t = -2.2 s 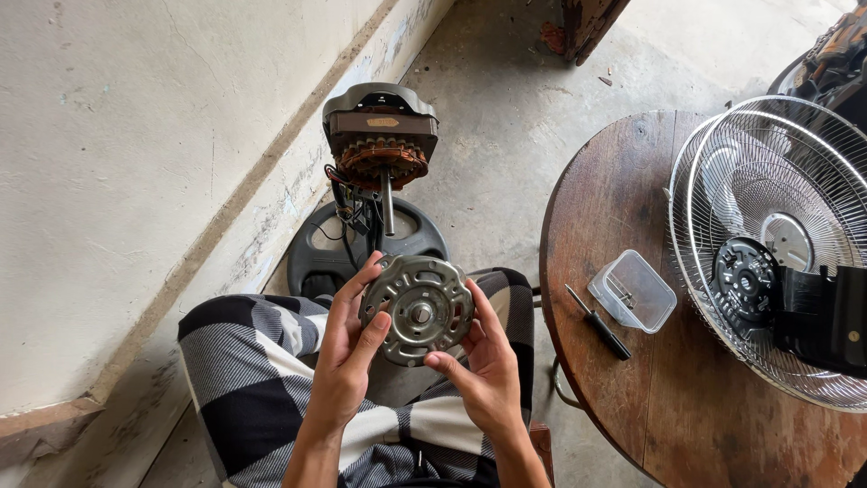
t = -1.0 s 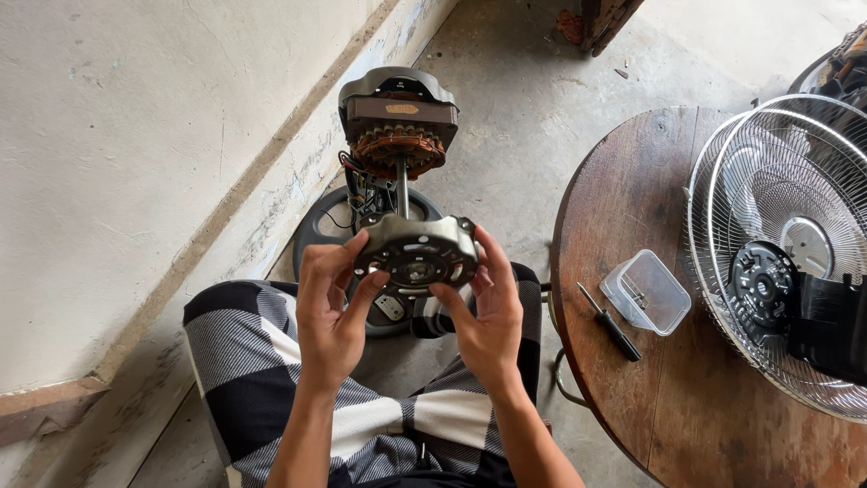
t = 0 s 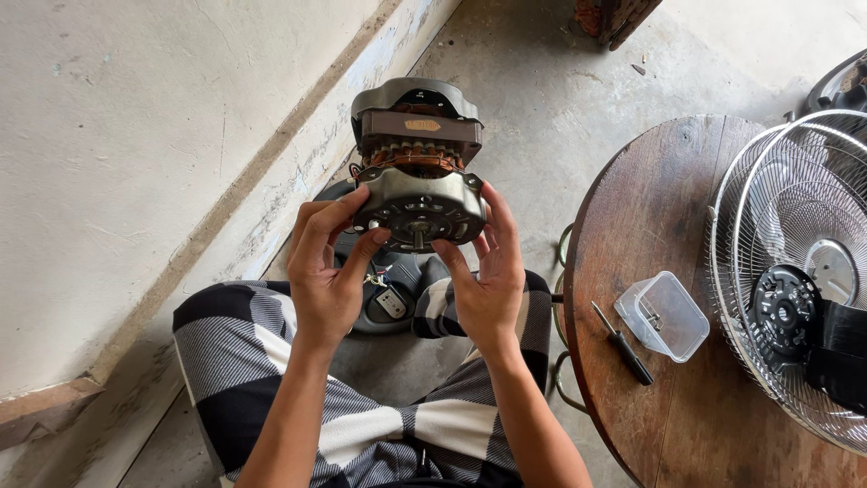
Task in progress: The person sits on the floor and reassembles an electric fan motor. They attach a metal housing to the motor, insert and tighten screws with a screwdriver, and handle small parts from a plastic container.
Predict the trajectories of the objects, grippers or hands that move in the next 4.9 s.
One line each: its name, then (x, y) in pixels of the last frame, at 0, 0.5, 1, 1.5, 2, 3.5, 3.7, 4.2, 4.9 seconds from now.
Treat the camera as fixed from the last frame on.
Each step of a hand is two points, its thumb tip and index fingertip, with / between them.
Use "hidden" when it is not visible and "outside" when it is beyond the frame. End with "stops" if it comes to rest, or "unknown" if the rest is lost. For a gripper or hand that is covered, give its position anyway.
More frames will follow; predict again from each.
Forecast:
round metal motor end housing: (420, 207) (419, 184) (420, 172) (425, 174) stops
left hand: (386, 236)/(368, 193) (386, 214)/(366, 174) (387, 199)/(366, 162) (344, 155)/(356, 94) (341, 152)/(362, 84) (344, 140)/(368, 103) (343, 139)/(367, 98) (336, 144)/(366, 96) (343, 136)/(372, 93)
right hand: (433, 244)/(484, 183) (436, 222)/(485, 171) (438, 207)/(487, 158) (501, 190)/(494, 129) (519, 170)/(484, 114) (527, 151)/(472, 117) (527, 148)/(473, 110) (525, 151)/(470, 115) (522, 144)/(474, 117)

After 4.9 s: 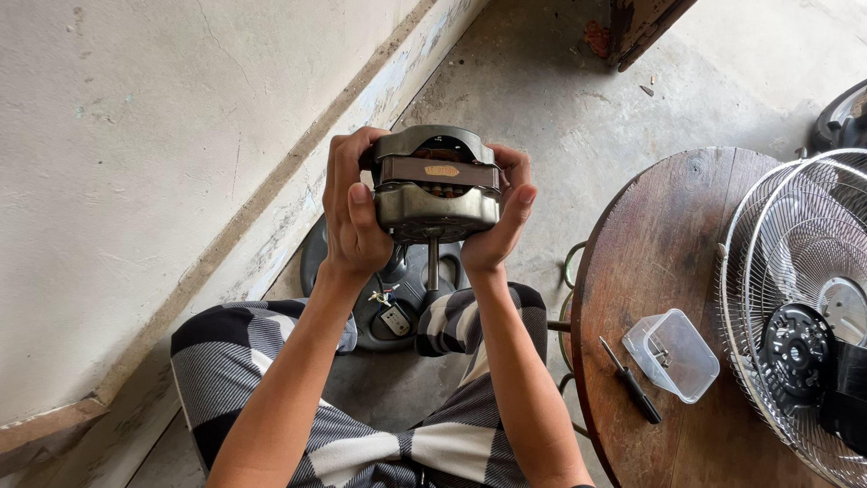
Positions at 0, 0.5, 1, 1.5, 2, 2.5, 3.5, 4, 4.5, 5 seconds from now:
fan motor with copper windings and shaft: (438, 169) (439, 166) (434, 167) (435, 165) (434, 171) (433, 165) (432, 166) (435, 164) (431, 159) (421, 176)
left hand: (355, 184)/(384, 138) (361, 172)/(386, 144) (362, 181)/(380, 136) (358, 185)/(390, 129) (345, 208)/(386, 139) (349, 186)/(385, 133) (344, 162)/(384, 140) (347, 181)/(395, 132) (372, 221)/(350, 141) (473, 282)/(460, 244)
right hand: (531, 190)/(484, 157) (527, 187)/(484, 159) (525, 199)/(483, 145) (541, 201)/(484, 147) (537, 209)/(483, 155) (528, 185)/(479, 159) (520, 186)/(479, 162) (525, 199)/(487, 151) (520, 214)/(506, 155) (532, 260)/(558, 233)

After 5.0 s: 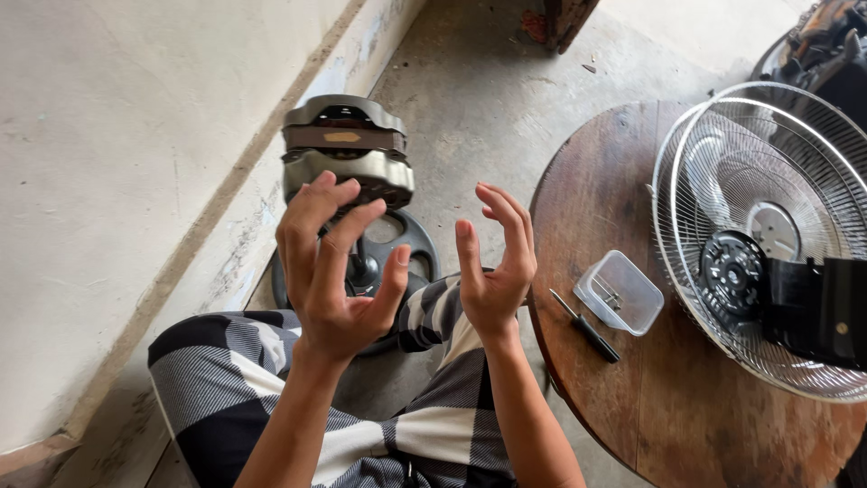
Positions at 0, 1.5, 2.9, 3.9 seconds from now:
left hand: (400, 245)/(376, 208) (630, 345)/(621, 305) (605, 347)/(600, 293) (620, 338)/(634, 316)
right hand: (461, 220)/(480, 191) (653, 318)/(664, 306) (628, 330)/(625, 306) (630, 347)/(644, 332)

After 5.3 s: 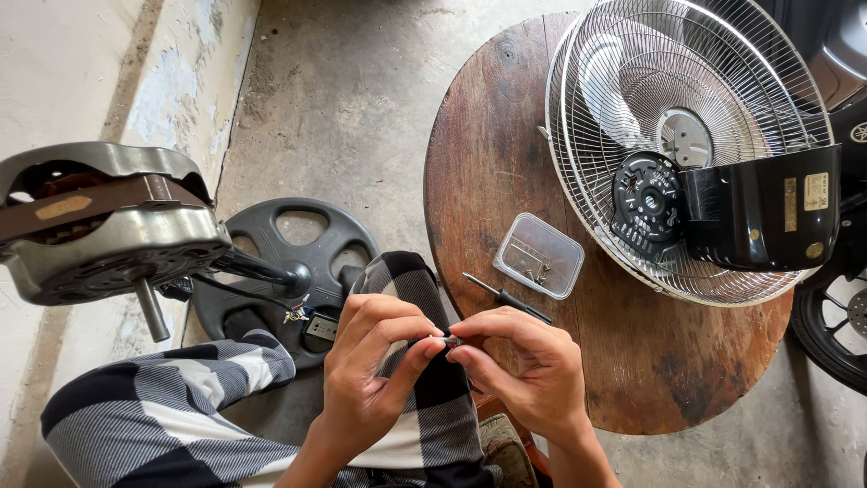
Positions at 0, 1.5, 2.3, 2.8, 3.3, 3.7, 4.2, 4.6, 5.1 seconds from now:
long metal bolt: (442, 340) (438, 349) (441, 359) (444, 362) (441, 359) (444, 361) (442, 360) (431, 360) (399, 353)
small metal nut: (454, 340) (455, 349) (455, 360) (457, 363) (457, 359) (455, 361) (455, 360) (441, 359) (429, 350)
left hand: (442, 341)/(430, 329) (430, 360)/(427, 340) (433, 353)/(429, 362) (438, 362)/(433, 360) (425, 353)/(431, 348) (435, 359)/(434, 359) (431, 358)/(434, 348) (426, 364)/(418, 361) (385, 346)/(380, 368)
right hand: (457, 355)/(459, 327) (457, 362)/(462, 338) (457, 372)/(464, 349) (460, 373)/(467, 352) (461, 369)/(467, 348) (458, 370)/(464, 350) (460, 373)/(465, 350) (448, 370)/(451, 348) (436, 361)/(439, 341)

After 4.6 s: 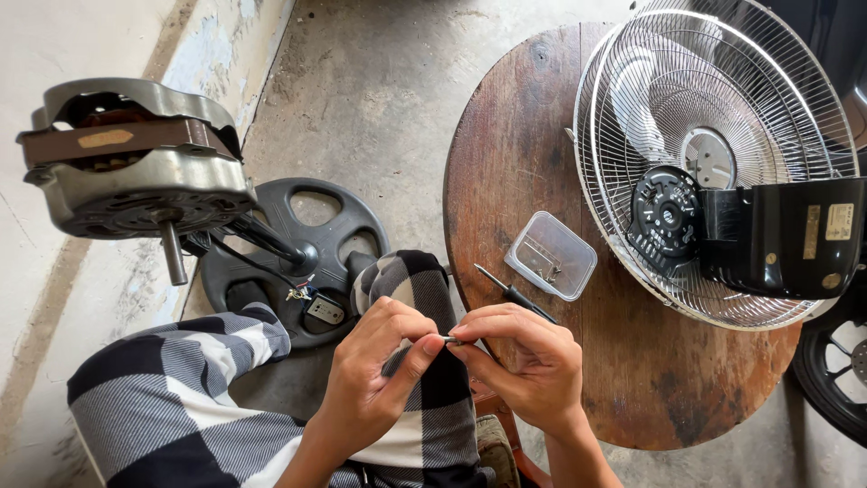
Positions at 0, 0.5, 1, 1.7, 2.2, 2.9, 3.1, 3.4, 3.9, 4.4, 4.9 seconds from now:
round metal motor end housing: (149, 195) (149, 195) (149, 195) (149, 195) (149, 195) (149, 195) (149, 195) (149, 195) (149, 195) (201, 210) (182, 216)
fan motor with copper windings and shaft: (127, 136) (127, 136) (127, 136) (127, 136) (127, 136) (127, 136) (127, 136) (127, 136) (127, 136) (116, 163) (112, 181)
long metal bolt: (443, 339) (413, 329) (434, 310) (453, 282) (455, 279) (422, 288) (391, 293) (312, 296) (220, 287) (182, 293) (112, 299)
small metal nut: (452, 340) (443, 330) (480, 301) (470, 293) (471, 288) hidden hidden hidden (440, 305) stops
left hand: (438, 341)/(431, 338) (400, 320)/(393, 343) (433, 322)/(432, 301) (455, 290)/(452, 276) (456, 285)/(454, 274) (424, 294)/(420, 280) (395, 299)/(387, 286) (319, 297)/(304, 287) (230, 294)/(204, 281) (195, 302)/(161, 291) (129, 303)/(103, 294)
right hand: (458, 352)/(463, 330) (447, 342)/(453, 322) (482, 311)/(490, 293) (470, 296)/(480, 285) (470, 291)/(480, 281) (458, 293)/(464, 278) (430, 288)/(436, 274) (374, 285)/(374, 265) (280, 270)/(274, 238) (234, 197)/(226, 147) (223, 230)/(215, 181)

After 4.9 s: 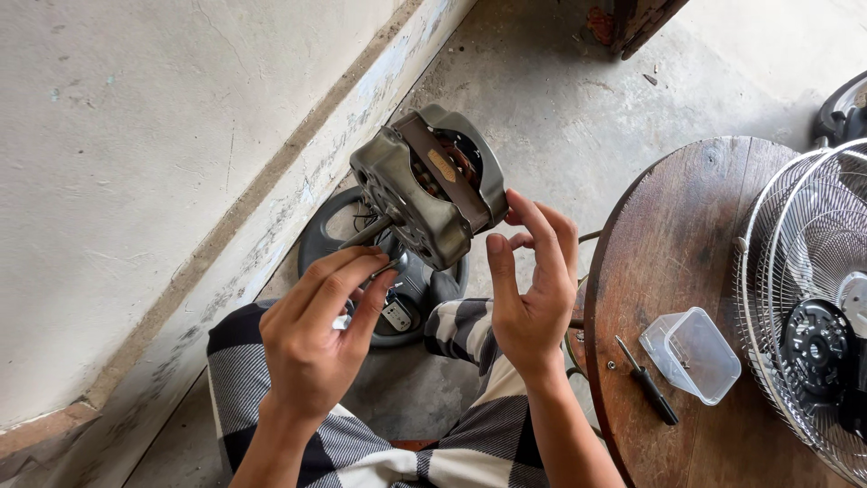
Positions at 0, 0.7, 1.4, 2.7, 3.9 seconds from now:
round metal motor end housing: (405, 201) (398, 202) (397, 195) (404, 180) (398, 178)
long metal bolt: (383, 268) (403, 262) (416, 247) (431, 233) (429, 233)
left hand: (392, 276)/(381, 262) (402, 276)/(392, 242) (409, 262)/(393, 247) (416, 242)/(405, 224) (416, 270)/(406, 241)
right hand: (490, 238)/(510, 196) (477, 268)/(499, 223) (465, 279)/(491, 230) (466, 281)/(488, 235) (457, 285)/(484, 235)

